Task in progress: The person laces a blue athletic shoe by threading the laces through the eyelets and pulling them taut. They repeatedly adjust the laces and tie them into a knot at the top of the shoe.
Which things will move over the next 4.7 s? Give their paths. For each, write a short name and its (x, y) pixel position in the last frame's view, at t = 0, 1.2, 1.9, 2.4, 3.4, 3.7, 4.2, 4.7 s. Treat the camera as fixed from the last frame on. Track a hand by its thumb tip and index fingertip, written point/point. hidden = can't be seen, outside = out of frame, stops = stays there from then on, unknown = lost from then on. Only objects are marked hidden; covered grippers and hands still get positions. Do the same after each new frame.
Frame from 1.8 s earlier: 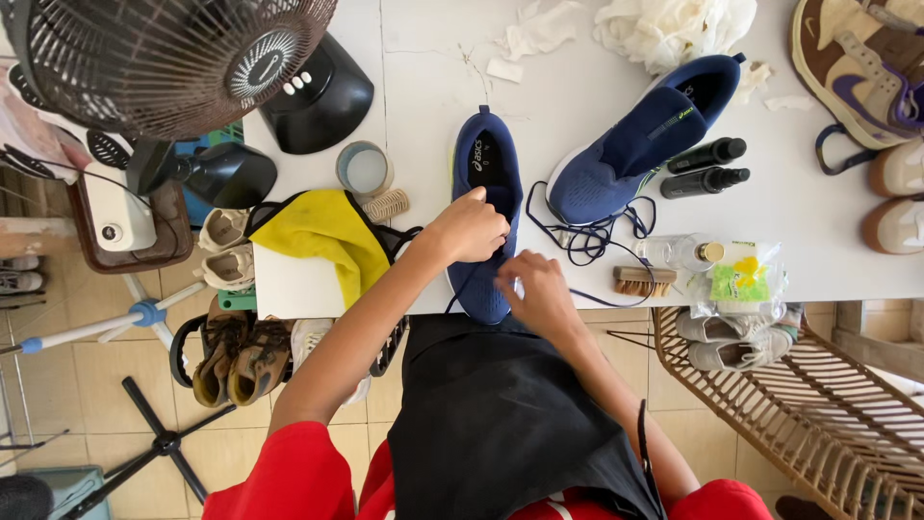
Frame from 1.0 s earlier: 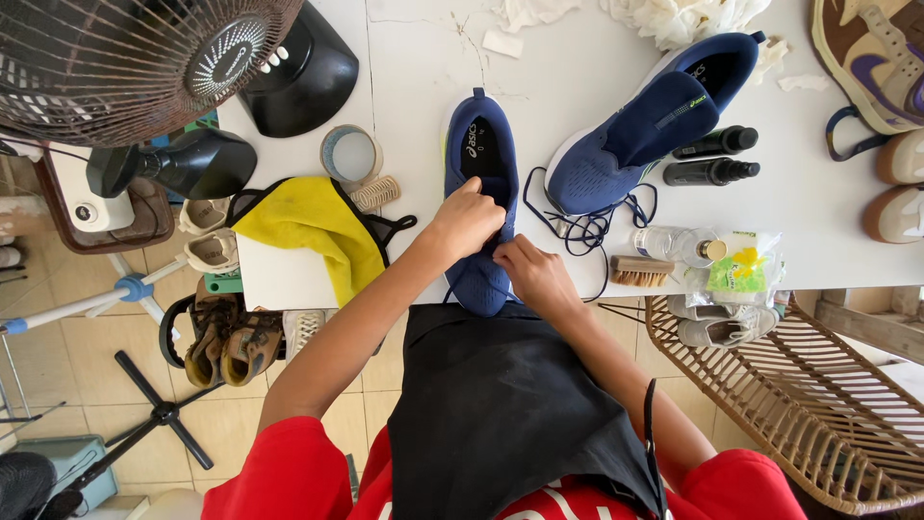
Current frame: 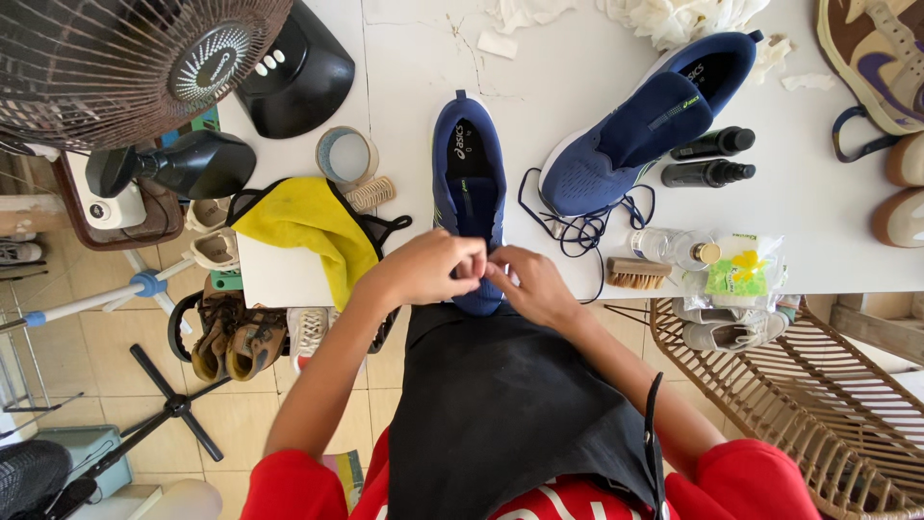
navy shoelace: (481, 267) (492, 307) outside hidden hidden hidden hidden hidden
left hand: (477, 286)/(476, 279) (459, 325)/(469, 339) outside unknown
right hand: (483, 266)/(486, 265) (515, 342)/(493, 332) unknown

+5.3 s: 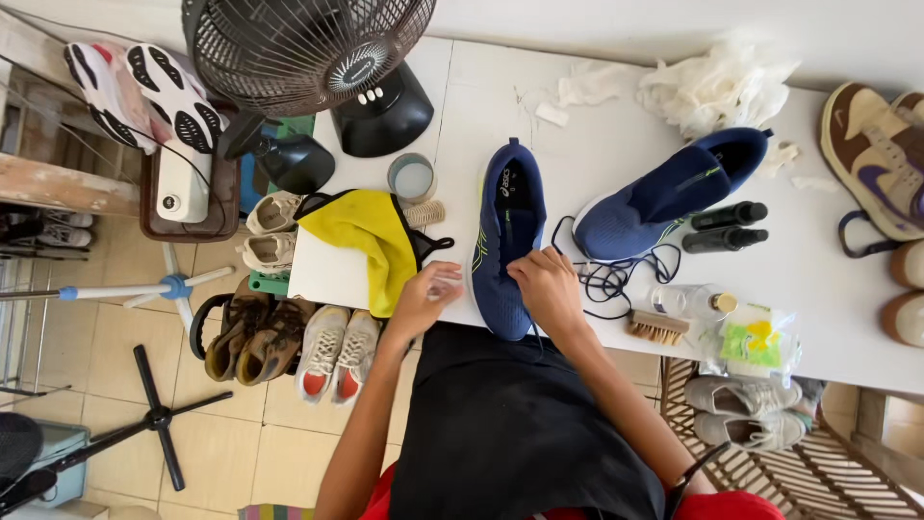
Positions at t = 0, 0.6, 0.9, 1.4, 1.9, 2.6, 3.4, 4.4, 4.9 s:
navy shoelace: (501, 282) (496, 270) (497, 269) (504, 292) (508, 283) (510, 276) (501, 282) (508, 291) (523, 282)
left hand: (464, 291)/(459, 268) (493, 266)/(489, 255) (485, 267)/(492, 262) (498, 389)/(507, 393) (501, 281)/(496, 290) (502, 274)/(491, 280) (487, 281)/(488, 285) (489, 279)/(491, 290) (501, 285)/(499, 266)
right hand: (510, 267)/(512, 270) (501, 266)/(505, 267) (498, 271)/(499, 269) (500, 284)/(516, 280) (504, 284)/(518, 279) (525, 289)/(519, 272) (519, 281)/(517, 282) (536, 302)/(536, 286) (528, 311)/(521, 309)

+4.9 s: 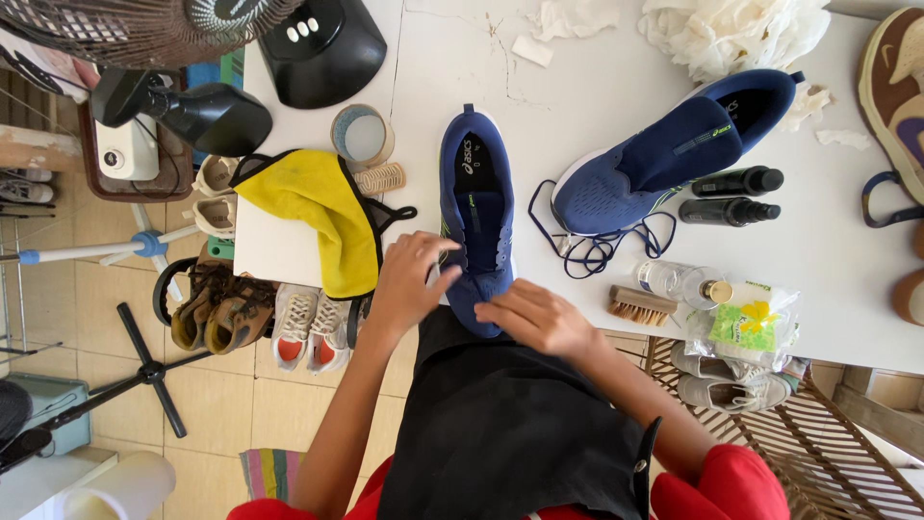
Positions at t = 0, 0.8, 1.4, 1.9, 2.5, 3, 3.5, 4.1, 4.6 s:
navy shoelace: (478, 277) (486, 277) (483, 270) (493, 258) (494, 254) (497, 262) (508, 266) (492, 266) (496, 262)
left hand: (461, 269)/(460, 246) (472, 274)/(477, 274) (429, 276)/(430, 273) (489, 279)/(492, 252) (489, 241)/(479, 250) (493, 246)/(489, 256) (499, 263)/(484, 256) (499, 277)/(478, 269) (480, 267)/(474, 263)
right hand: (481, 312)/(475, 309) (498, 273)/(494, 273) (505, 258)/(501, 258) (502, 258)/(499, 252) (515, 246)/(498, 240) (508, 269)/(509, 254) (536, 272)/(533, 277) (505, 284)/(506, 291) (499, 274)/(517, 260)

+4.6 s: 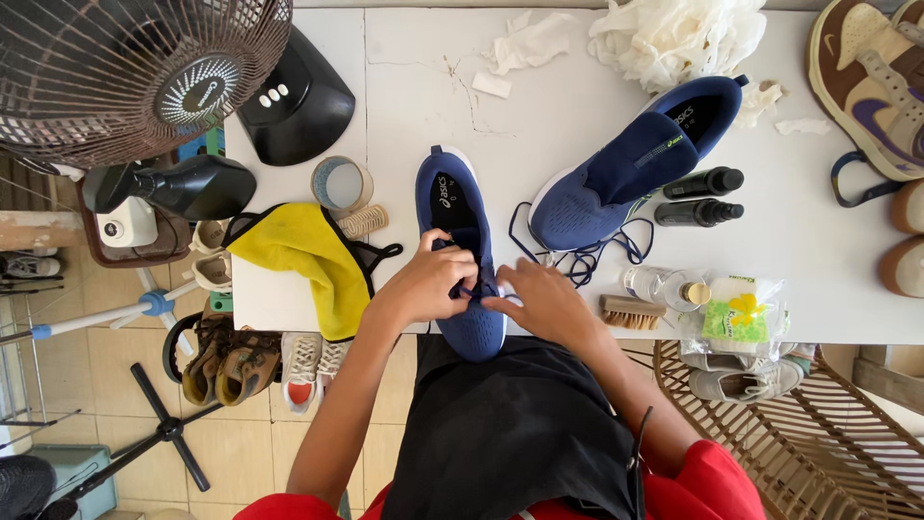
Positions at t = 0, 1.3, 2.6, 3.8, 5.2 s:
blue athletic shoe: (458, 254) (455, 254) (459, 257) (458, 289) (458, 289)
navy shoelace: (481, 290) (472, 294) (467, 296) (465, 348) hidden
left hand: (466, 297)/(460, 293) (458, 322)/(456, 296) (450, 274)/(446, 271) (383, 393)/(400, 430) unknown
right hand: (484, 302)/(502, 285) (493, 281)/(499, 290) (497, 287)/(503, 296) (517, 391)/(487, 380) unknown

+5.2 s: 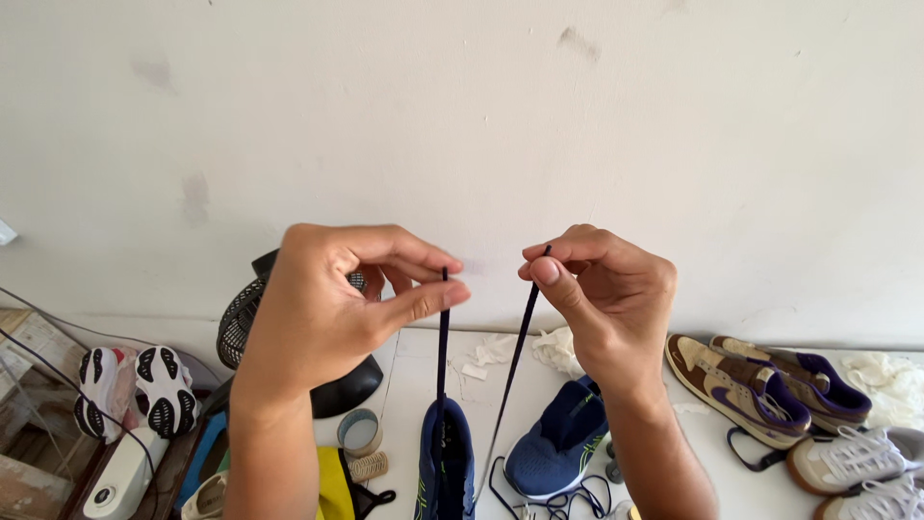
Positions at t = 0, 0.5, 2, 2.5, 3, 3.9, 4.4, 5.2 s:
blue athletic shoe: (446, 477) (446, 477) (447, 494) (444, 496) (442, 486) (443, 484) (446, 481) (447, 454)
navy shoelace: (479, 368) (476, 365) outside outside outside outside (445, 512) (468, 416)
left hand: (469, 290)/(456, 278) (469, 286)/(459, 275) outside outside (437, 519)/(439, 509) (430, 518)/outside (414, 506)/outside (408, 388)/(413, 416)
right hand: (535, 259)/(538, 264) (536, 255)/(536, 262) outside outside outside/(463, 513) (464, 519)/outside (473, 519)/outside (501, 371)/(491, 374)

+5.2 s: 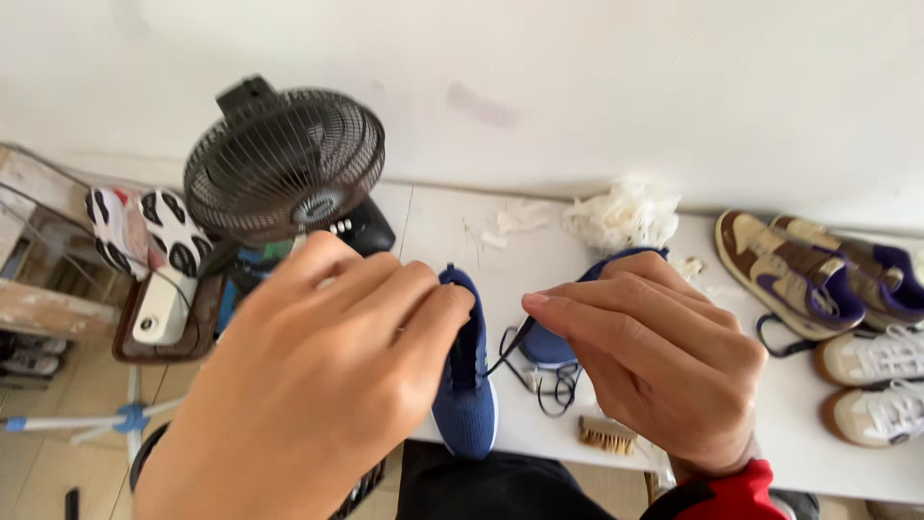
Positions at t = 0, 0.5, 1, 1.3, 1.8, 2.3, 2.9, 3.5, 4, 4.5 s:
navy shoelace: (494, 361) (504, 322) (521, 298) (532, 304) (533, 311) (463, 420) (471, 393) (470, 391) stops
left hand: (412, 311)/(417, 352) (507, 203)/(478, 175) (488, 170)/(462, 143) (524, 183)/(496, 148) (553, 190)/(522, 152) (195, 438)/(191, 446) (468, 388)/(460, 377) (457, 376)/(457, 378) (460, 383)/(455, 386) (471, 389)/(456, 384)
right hand: (548, 304)/(532, 307) (581, 182)/(598, 153) (644, 135)/(642, 142) (657, 126)/(657, 130) (648, 123)/(649, 127) (584, 282)/(582, 285) (475, 412)/(475, 372) (475, 407)/(476, 377) (471, 392)/(479, 392) (477, 398)/(473, 376)

